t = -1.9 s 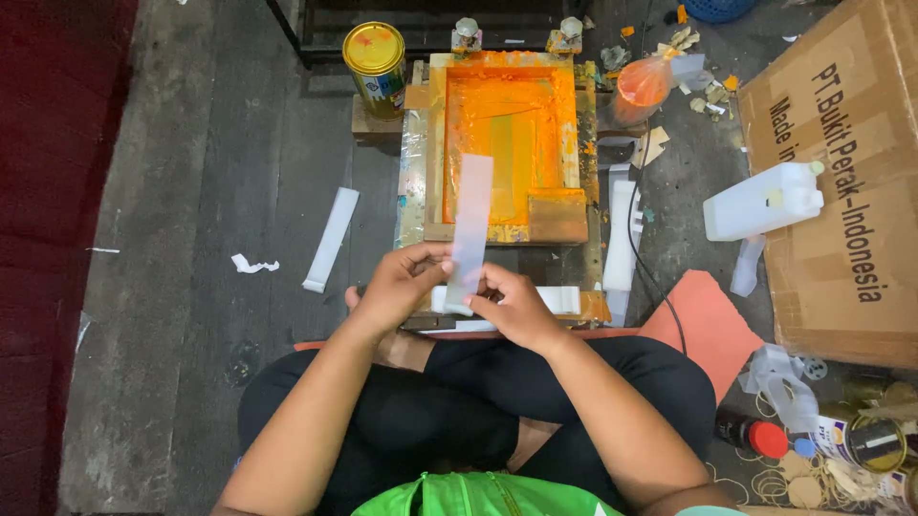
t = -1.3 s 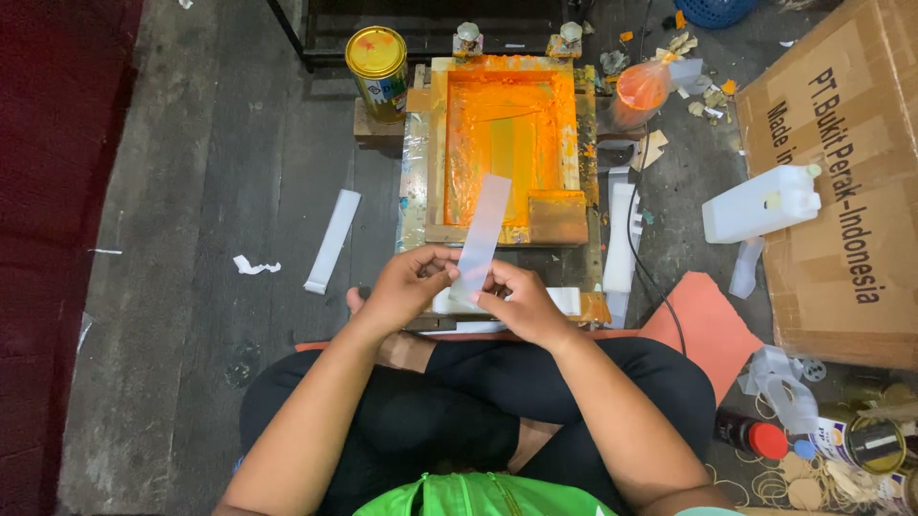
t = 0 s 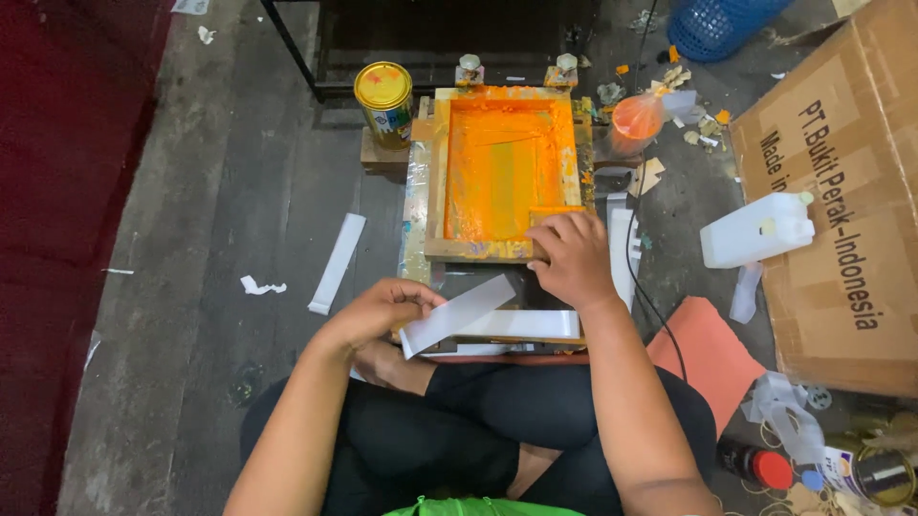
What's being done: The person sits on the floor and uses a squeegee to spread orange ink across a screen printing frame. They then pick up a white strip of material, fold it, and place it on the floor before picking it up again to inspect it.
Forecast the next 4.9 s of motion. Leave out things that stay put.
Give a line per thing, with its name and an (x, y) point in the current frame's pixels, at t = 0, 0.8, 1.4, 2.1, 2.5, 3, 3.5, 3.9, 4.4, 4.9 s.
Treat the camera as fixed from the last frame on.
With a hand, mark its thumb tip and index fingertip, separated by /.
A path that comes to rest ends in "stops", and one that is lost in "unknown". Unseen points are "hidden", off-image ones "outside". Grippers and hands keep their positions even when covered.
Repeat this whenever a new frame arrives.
translucent white strip: (458, 314) (515, 242) (528, 240) (515, 233) (517, 234) (517, 233) (516, 236) (517, 237) (530, 248) (530, 248)
wooden screen printing frame with orange ink: (505, 173) (529, 140) (525, 142) (523, 143) (524, 143) (523, 144) (522, 146) (522, 147) (520, 152) (518, 167)
wooden squeegee: (555, 229) (596, 171) (591, 173) (588, 174) (589, 175) (589, 176) (587, 180) (586, 181) (581, 192) (569, 224)
left hand: (428, 314)/(448, 308) (484, 259)/(486, 244) (519, 303)/(507, 278) (532, 306)/(503, 267) (534, 306)/(504, 266) (534, 305)/(508, 268) (538, 316)/(512, 276) (538, 317)/(516, 277) (537, 291)/(536, 269) (493, 258)/(459, 214)
right hand: (535, 263)/(527, 237) (550, 209)/(556, 184) (550, 209)/(553, 190) (549, 211)/(552, 193) (549, 213)/(552, 194) (547, 214)/(551, 198) (547, 219)/(551, 202) (546, 219)/(550, 203) (544, 230)/(557, 200) (542, 256)/(547, 210)

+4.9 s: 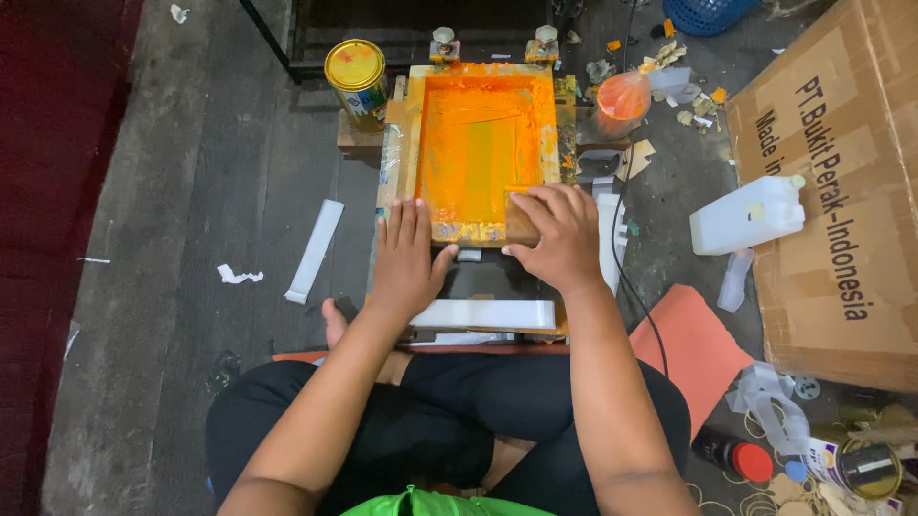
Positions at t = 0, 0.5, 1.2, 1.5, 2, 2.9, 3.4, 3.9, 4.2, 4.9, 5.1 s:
wooden screen printing frame with orange ink: (479, 153) (480, 164) (480, 165) (479, 167) (476, 175) (480, 165) (480, 166) (479, 173) (481, 171) stops
wooden squeegee: (532, 214) (529, 230) (529, 230) (530, 231) (528, 239) (494, 173) (484, 189) (479, 236) (480, 225) (490, 173) (490, 181)
left hand: (457, 249)/(422, 203) (449, 251)/(419, 209) (450, 252)/(419, 206) (449, 253)/(417, 206) (448, 262)/(416, 222) (444, 228)/(415, 193) (447, 217)/(416, 178) (445, 287)/(415, 248) (446, 269)/(415, 235) (449, 206)/(419, 169) (446, 220)/(417, 181)
right hand: (509, 246)/(512, 199) (506, 265)/(508, 200) (504, 267)/(508, 202) (503, 268)/(506, 200) (503, 271)/(506, 208) (499, 186)/(479, 166) (477, 199)/(463, 180) (480, 247)/(462, 234) (480, 234)/(468, 220) (493, 187)/(481, 160) (492, 195)/(478, 169)

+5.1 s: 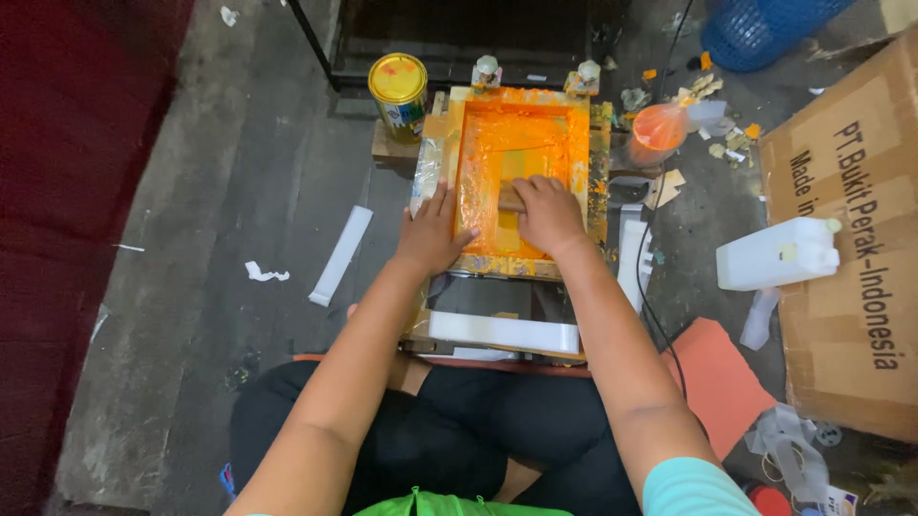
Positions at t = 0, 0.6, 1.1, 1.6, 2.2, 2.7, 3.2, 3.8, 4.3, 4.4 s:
wooden squeegee: (524, 198) (511, 252) (525, 181) (519, 202) (510, 235) (522, 178) (512, 205) (510, 246) (521, 179) (519, 181)
left hand: (478, 232)/(452, 192) (477, 289)/(445, 250) (483, 222)/(453, 186) (478, 242)/(451, 197) (481, 294)/(446, 252) (482, 232)/(451, 197) (485, 226)/(453, 189) (481, 294)/(448, 253) (485, 252)/(450, 214) (486, 244)/(453, 205)
right hand: (524, 211)/(512, 184) (517, 263)/(499, 250) (528, 198)/(515, 170) (514, 217)/(506, 188) (516, 244)/(497, 223) (536, 190)/(513, 171) (519, 216)/(504, 192) (515, 261)/(500, 244) (535, 192)/(515, 179) (533, 194)/(513, 177)

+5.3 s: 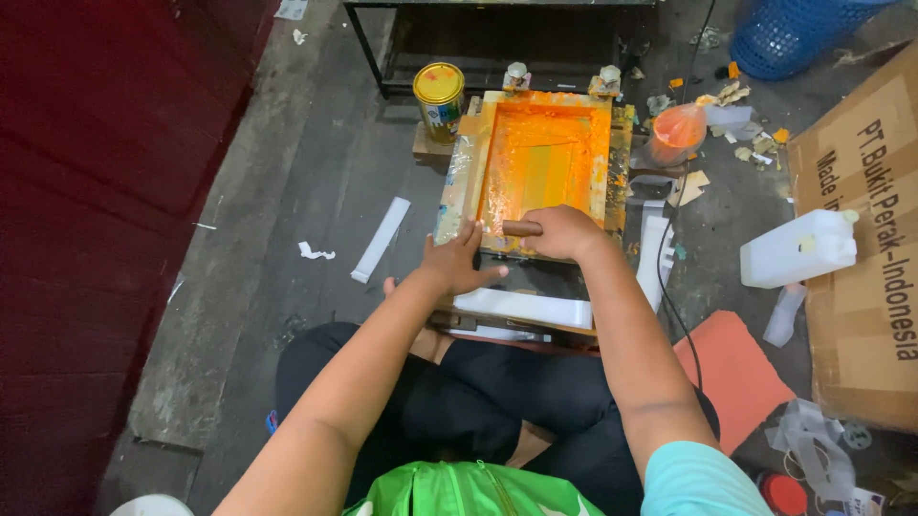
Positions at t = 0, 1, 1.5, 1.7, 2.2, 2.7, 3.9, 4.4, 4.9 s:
wooden squeegee: (528, 229) (540, 183) (538, 228) (539, 227) (549, 170) (531, 225) (539, 189) (533, 221) (538, 178)
left hand: (509, 270)/(480, 226) (505, 225)/(483, 193) (507, 264)/(476, 227) (505, 262)/(476, 229) (497, 221)/(478, 194) (495, 264)/(474, 229) (498, 216)/(479, 188) (491, 260)/(472, 229) (494, 230)/(472, 199)
right hand: (525, 240)/(519, 231) (540, 196)/(532, 172) (541, 237)/(526, 225) (544, 232)/(528, 221) (554, 182)/(538, 164) (537, 235)/(520, 221) (543, 201)/(530, 177) (535, 232)/(520, 216) (542, 187)/(530, 172)

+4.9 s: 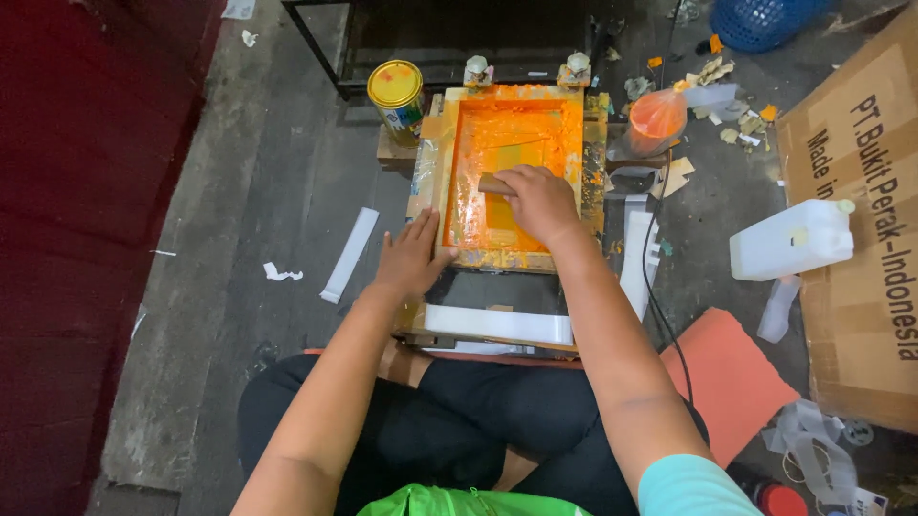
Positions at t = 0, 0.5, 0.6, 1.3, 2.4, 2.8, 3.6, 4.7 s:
wooden squeegee: (505, 186) (489, 244) (485, 246) (509, 183) (552, 239) stops
left hand: (459, 247)/(435, 212) (453, 277)/(434, 239) (453, 287)/(435, 246) (461, 240)/(442, 209) (455, 295)/(436, 249) (451, 265)/(420, 238) (428, 253)/(420, 241) (425, 253)/(430, 244)
right hand: (510, 196)/(495, 179) (489, 253)/(485, 239) (486, 259)/(482, 247) (511, 196)/(502, 174) (564, 253)/(547, 232) (551, 278)/(543, 243) (542, 272)/(534, 230) (528, 268)/(523, 212)

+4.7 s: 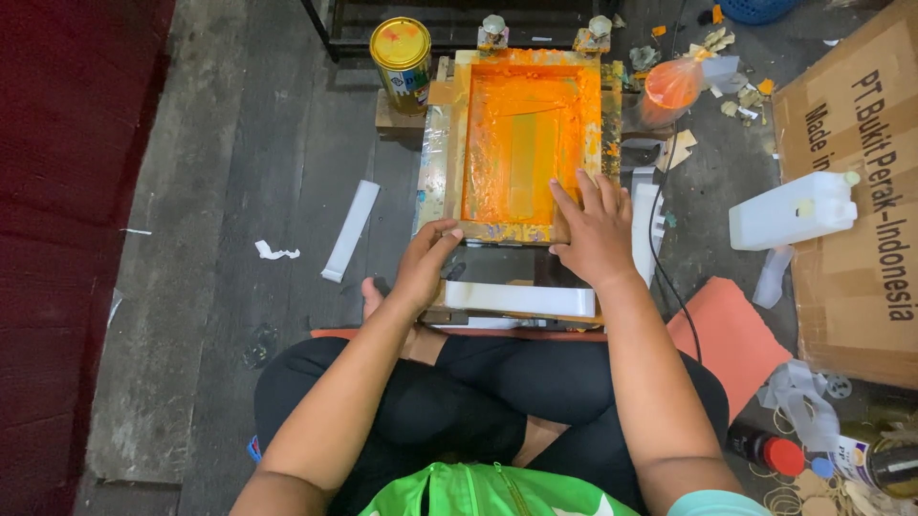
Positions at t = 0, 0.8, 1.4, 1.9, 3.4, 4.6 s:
translucent white strip: hidden (512, 222) (510, 218) (505, 225) (493, 259) (518, 272)
wooden screen printing frame with orange ink: (525, 146) (527, 123) (530, 118) (529, 118) (527, 135) (523, 142)
wooden squeegee: (581, 219) (600, 170) (605, 161) (605, 163) (590, 198) (577, 215)
left hand: (458, 231)/(456, 221) (496, 261)/(492, 234) (517, 273)/(510, 250) (495, 274)/(500, 259) (439, 239)/(451, 221) (427, 232)/(454, 221)
right hand: (556, 244)/(551, 188) (566, 206)/(572, 181) (569, 197)/(593, 162) (569, 201)/(592, 164) (560, 229)/(570, 187) (492, 290)/(498, 218)

